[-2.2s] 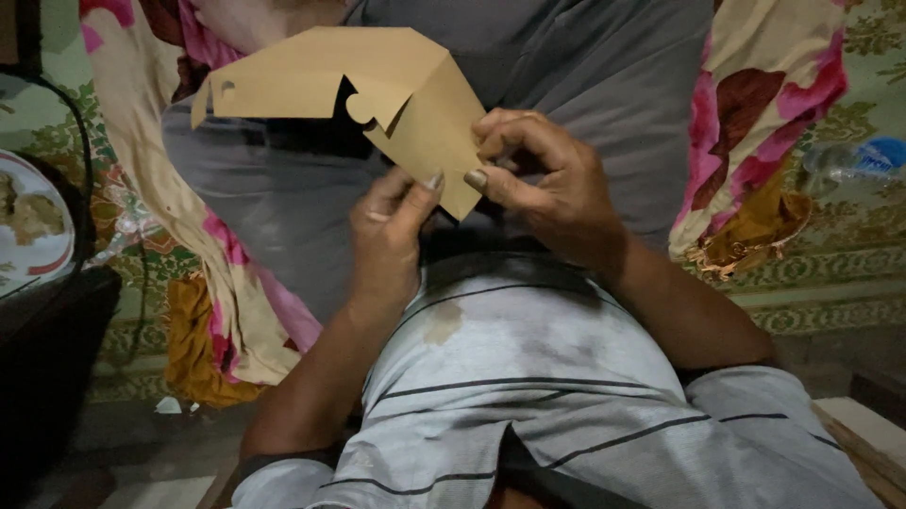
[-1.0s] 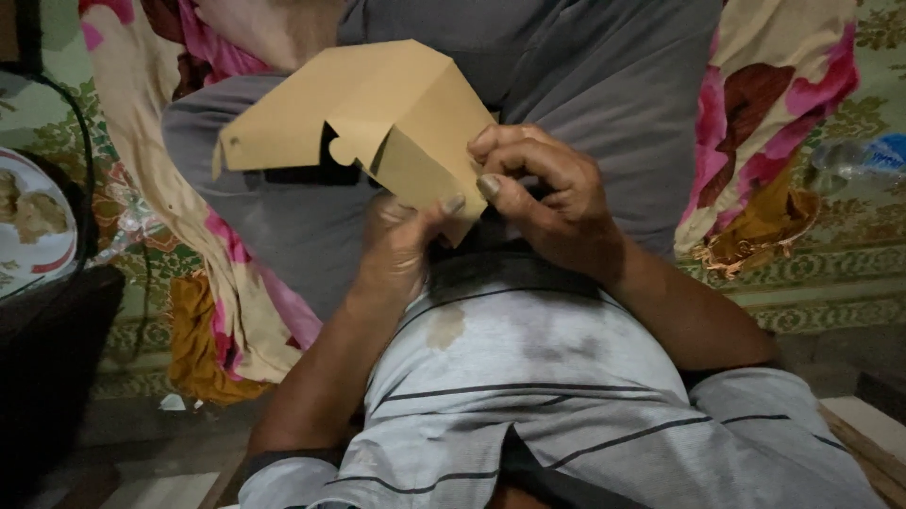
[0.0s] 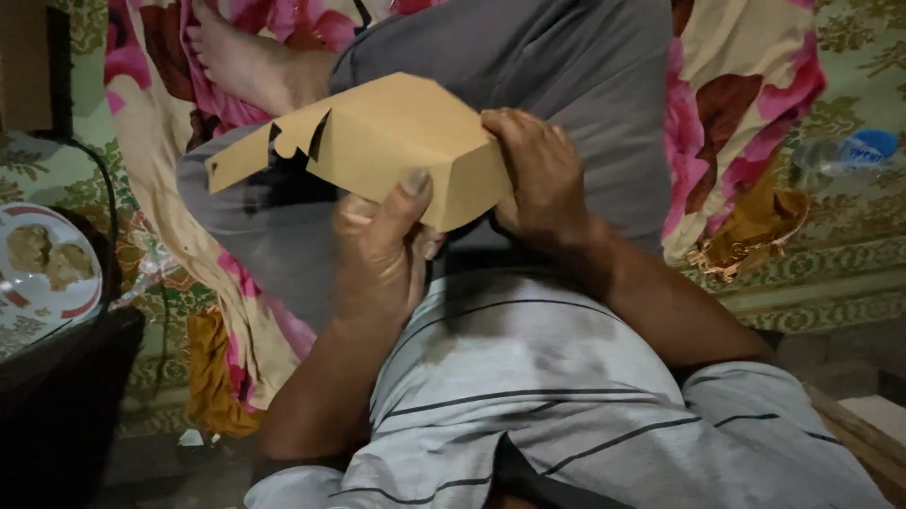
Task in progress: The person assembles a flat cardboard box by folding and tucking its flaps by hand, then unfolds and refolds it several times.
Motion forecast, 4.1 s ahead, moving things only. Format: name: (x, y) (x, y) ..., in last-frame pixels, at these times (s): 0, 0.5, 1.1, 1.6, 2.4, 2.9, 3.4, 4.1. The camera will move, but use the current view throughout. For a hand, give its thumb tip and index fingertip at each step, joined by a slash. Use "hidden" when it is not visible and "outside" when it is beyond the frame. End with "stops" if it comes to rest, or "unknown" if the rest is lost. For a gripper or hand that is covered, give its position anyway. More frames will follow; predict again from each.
brown cardboard box: (382, 141) (455, 69) (442, 99) (430, 88) (426, 94) (413, 101) (404, 100) (396, 101)
left hand: (418, 177)/(426, 178) (469, 210)/(449, 184) (452, 181)/(464, 197) (455, 176)/(459, 181) (460, 157)/(462, 167) (439, 145)/(444, 152) (448, 154)/(450, 160) (460, 171)/(463, 176)
right hand: (481, 165)/(484, 116) (546, 101)/(538, 128) (531, 144)/(531, 177) (507, 204)/(509, 160) (526, 170)/(515, 162) (527, 162)/(515, 166) (508, 161)/(504, 161) (498, 169)/(504, 167)

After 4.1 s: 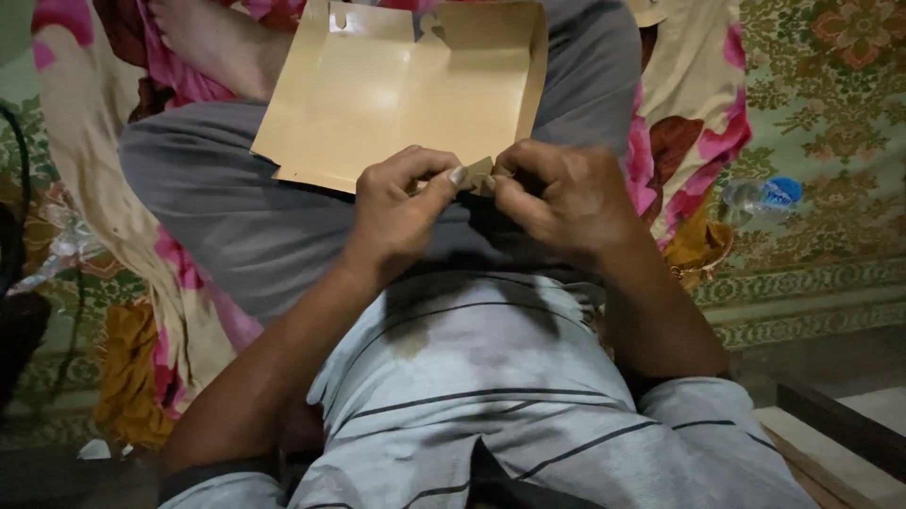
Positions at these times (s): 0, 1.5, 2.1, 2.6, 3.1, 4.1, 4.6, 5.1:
brown cardboard box: (406, 96) (380, 109) (381, 99) (383, 104) (384, 100) (409, 136) (432, 171) (442, 176)
left hand: (459, 174)/(461, 179) (440, 181)/(447, 182) (433, 169)/(435, 167) (419, 159)/(428, 154) (391, 131)/(401, 127) (418, 129)/(434, 115) (428, 142)/(441, 135) (445, 149)/(455, 147)
right hand: (497, 175)/(503, 174) (485, 179)/(491, 176) (481, 162)/(477, 145) (476, 151)/(480, 135) (449, 120)/(455, 12) (453, 91)/(455, 70) (469, 123)/(466, 118) (492, 144)/(478, 127)

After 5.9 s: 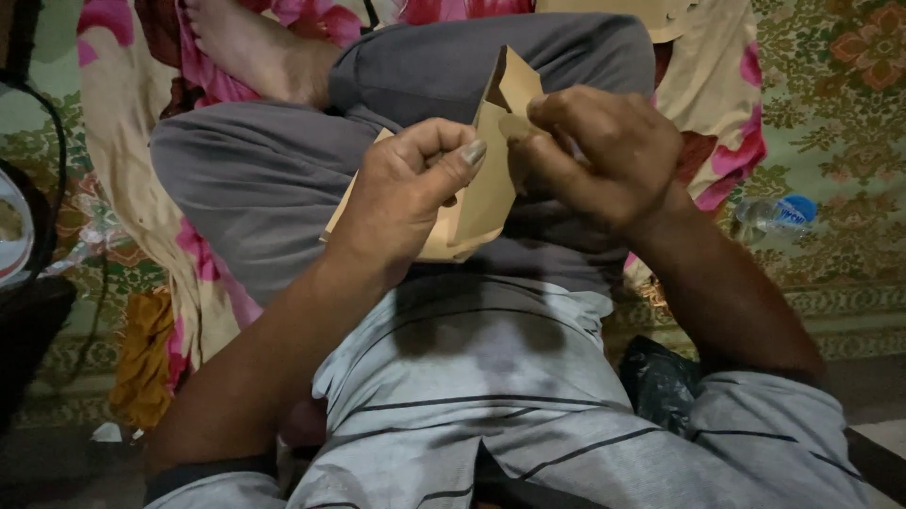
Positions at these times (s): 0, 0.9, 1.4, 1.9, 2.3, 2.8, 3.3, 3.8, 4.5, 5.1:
brown cardboard box: (467, 177) (473, 177) (473, 180) (465, 171) (464, 167) (464, 173) (466, 175) (468, 174) (466, 185) (385, 66)
left hand: (476, 155)/(488, 158) (476, 161)/(476, 146) (467, 160)/(471, 137) (490, 190)/(486, 202) (491, 177)/(482, 210) (514, 216)/(503, 216) (518, 231)/(502, 239) (522, 244)/(526, 230) (517, 246)/(512, 236) (383, 115)/(359, 102)
right hand: (514, 131)/(524, 133) (531, 167)/(528, 148) (506, 158)/(516, 146) (510, 169)/(522, 146) (528, 180)/(528, 173) (536, 192)/(530, 186) (551, 197)/(543, 190) (551, 202)/(544, 193) (554, 159)/(543, 154) (561, 159)/(546, 153)

